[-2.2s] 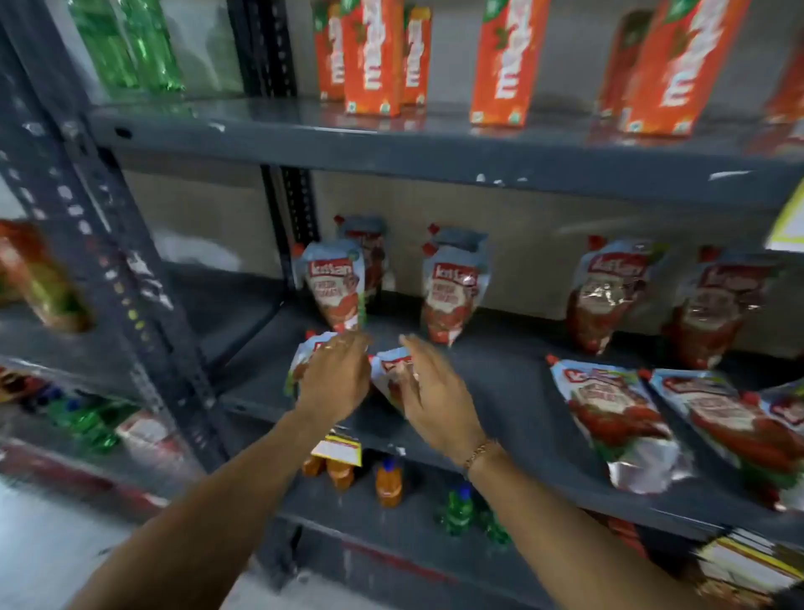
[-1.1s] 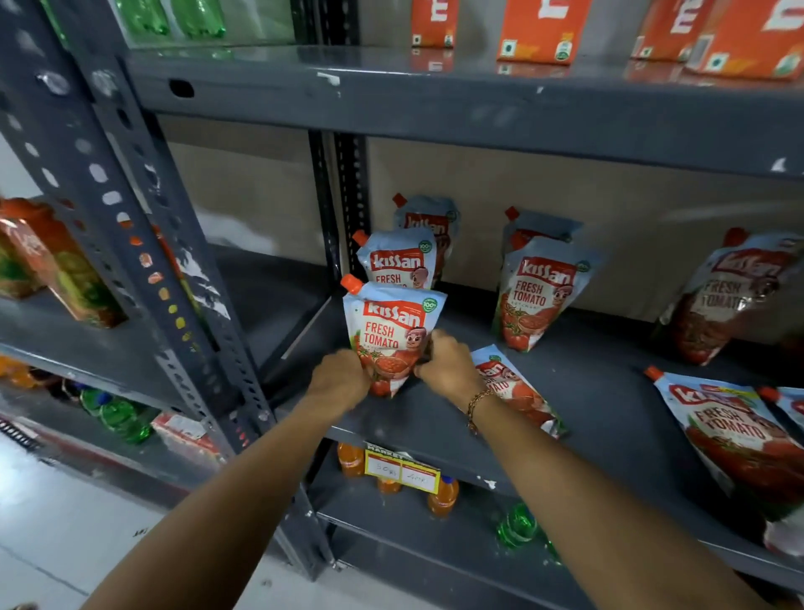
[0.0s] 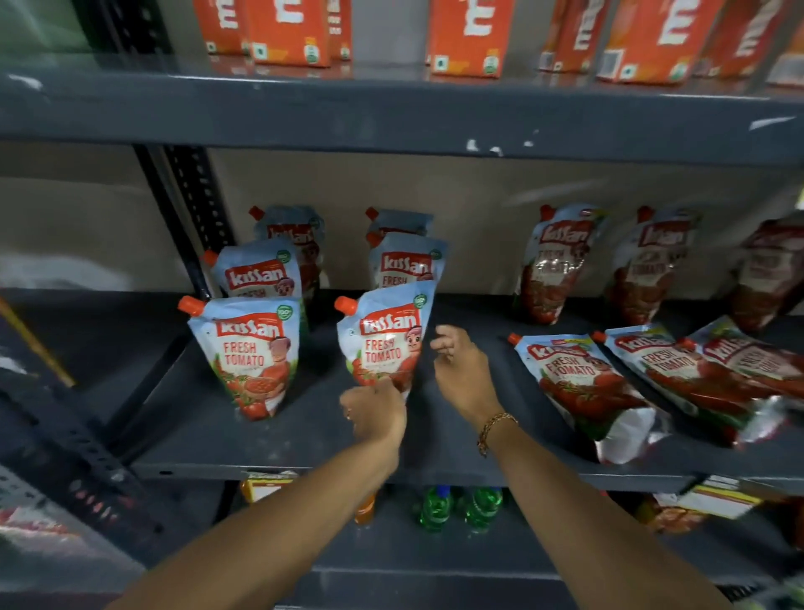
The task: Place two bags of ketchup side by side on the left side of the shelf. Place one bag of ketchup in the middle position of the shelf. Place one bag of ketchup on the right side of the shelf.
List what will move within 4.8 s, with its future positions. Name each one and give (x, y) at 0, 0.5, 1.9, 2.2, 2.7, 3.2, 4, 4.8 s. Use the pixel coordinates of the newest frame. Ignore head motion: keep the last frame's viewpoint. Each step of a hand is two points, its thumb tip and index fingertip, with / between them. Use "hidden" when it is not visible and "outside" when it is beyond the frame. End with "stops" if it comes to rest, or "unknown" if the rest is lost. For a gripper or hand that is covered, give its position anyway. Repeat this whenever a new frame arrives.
large Kissan ketchup pouch: (588, 392) (572, 393) (593, 345) stops
large Kissan ketchup pouch: (688, 379) (688, 379) (699, 382) (725, 352) (728, 333) (742, 333) stops
large Kissan ketchup pouch: (758, 361) (758, 361) (758, 361) (758, 361) (758, 361) (803, 377) outside outside
left hand: (381, 379)/(373, 392) (567, 375)/(569, 381) (673, 379)/(649, 374) (669, 351)/(671, 339) (660, 347)/(650, 341) (787, 373)/(750, 376) outside outside
right hand: (444, 357)/(435, 332) (603, 366)/(606, 367) (716, 371)/(713, 372) (736, 349)/(730, 358) (714, 347)/(700, 332) (786, 360)/(785, 350) outside outside

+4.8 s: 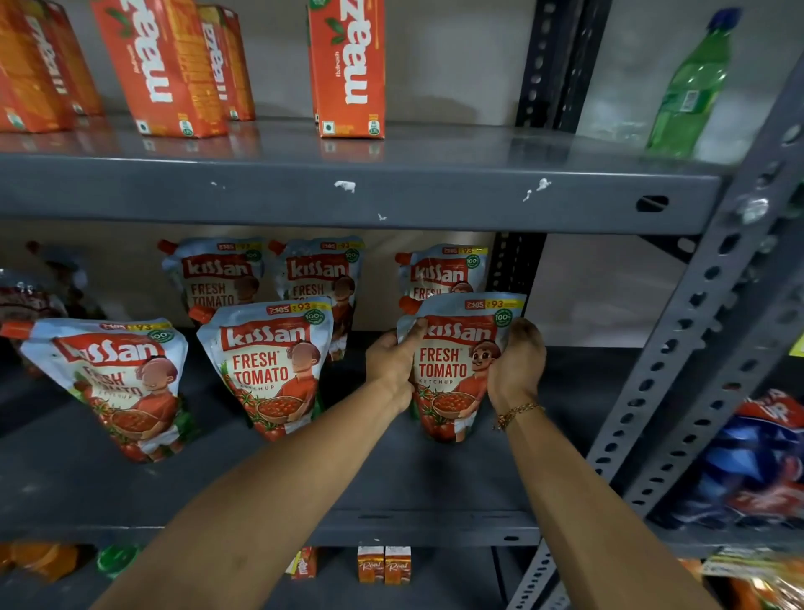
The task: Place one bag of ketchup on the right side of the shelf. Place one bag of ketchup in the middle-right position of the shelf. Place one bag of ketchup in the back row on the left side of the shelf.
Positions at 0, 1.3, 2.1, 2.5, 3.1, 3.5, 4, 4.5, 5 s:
large Kissan ketchup pouch: (117, 384) (117, 384) (117, 384) (117, 384) (164, 373) (177, 375) stops
large Kissan ketchup pouch: (268, 366) (286, 369) (314, 370) (325, 372) stops
left hand: (429, 322)/(427, 331) (245, 340)/(265, 358) (242, 354)/(273, 371) (73, 387)/(71, 424) (115, 338)/(144, 352) (121, 342)/(148, 359) (68, 359)/(138, 366) outside outside
right hand: (510, 326)/(502, 319) (330, 339)/(321, 342) (352, 357)/(354, 371) (205, 367)/(200, 376) (222, 328)/(203, 337) (226, 329)/(218, 332) (233, 373)/(218, 396) (2, 374)/outside outside

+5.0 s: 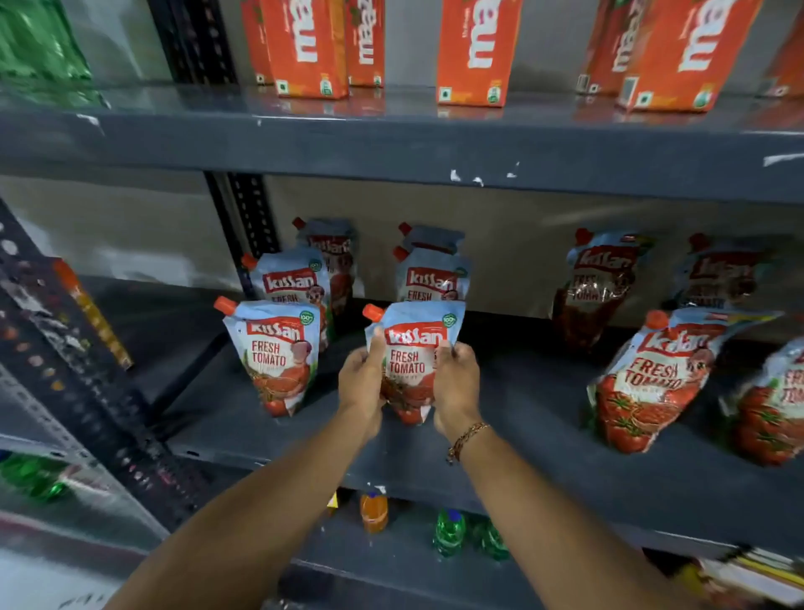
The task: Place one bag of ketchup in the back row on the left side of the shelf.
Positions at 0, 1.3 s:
left hand: (381, 333)/(388, 356) (255, 325)/(254, 344)
right hand: (445, 341)/(436, 342) (324, 338)/(295, 344)

